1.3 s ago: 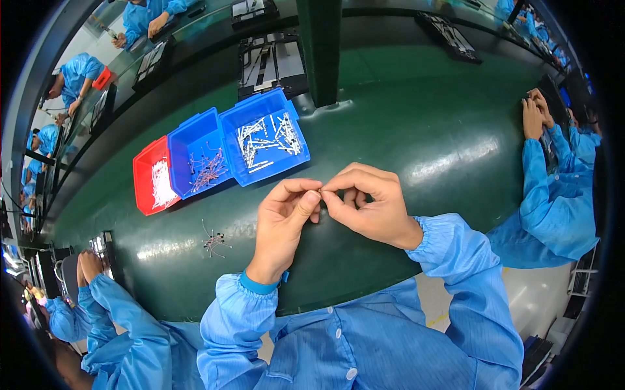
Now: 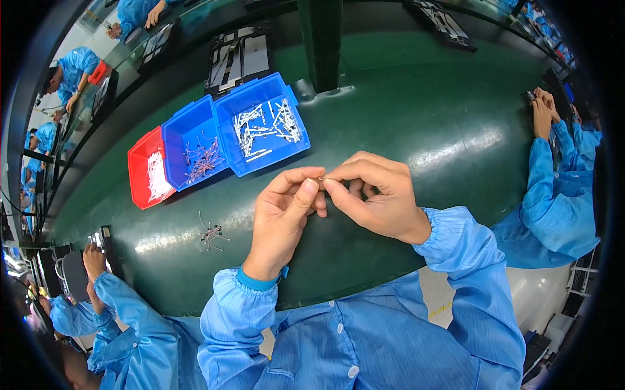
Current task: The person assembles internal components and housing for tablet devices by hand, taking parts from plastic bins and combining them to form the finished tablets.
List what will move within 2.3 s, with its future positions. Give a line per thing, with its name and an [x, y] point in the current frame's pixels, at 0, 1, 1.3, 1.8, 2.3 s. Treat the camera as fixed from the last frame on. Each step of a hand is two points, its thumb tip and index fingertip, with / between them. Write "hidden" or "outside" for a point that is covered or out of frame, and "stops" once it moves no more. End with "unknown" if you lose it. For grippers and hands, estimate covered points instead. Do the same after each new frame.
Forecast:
left hand: [310, 184]/[320, 172] [310, 183]/[318, 184] [310, 183]/[317, 184] [313, 185]/[315, 178] [310, 190]/[318, 176]

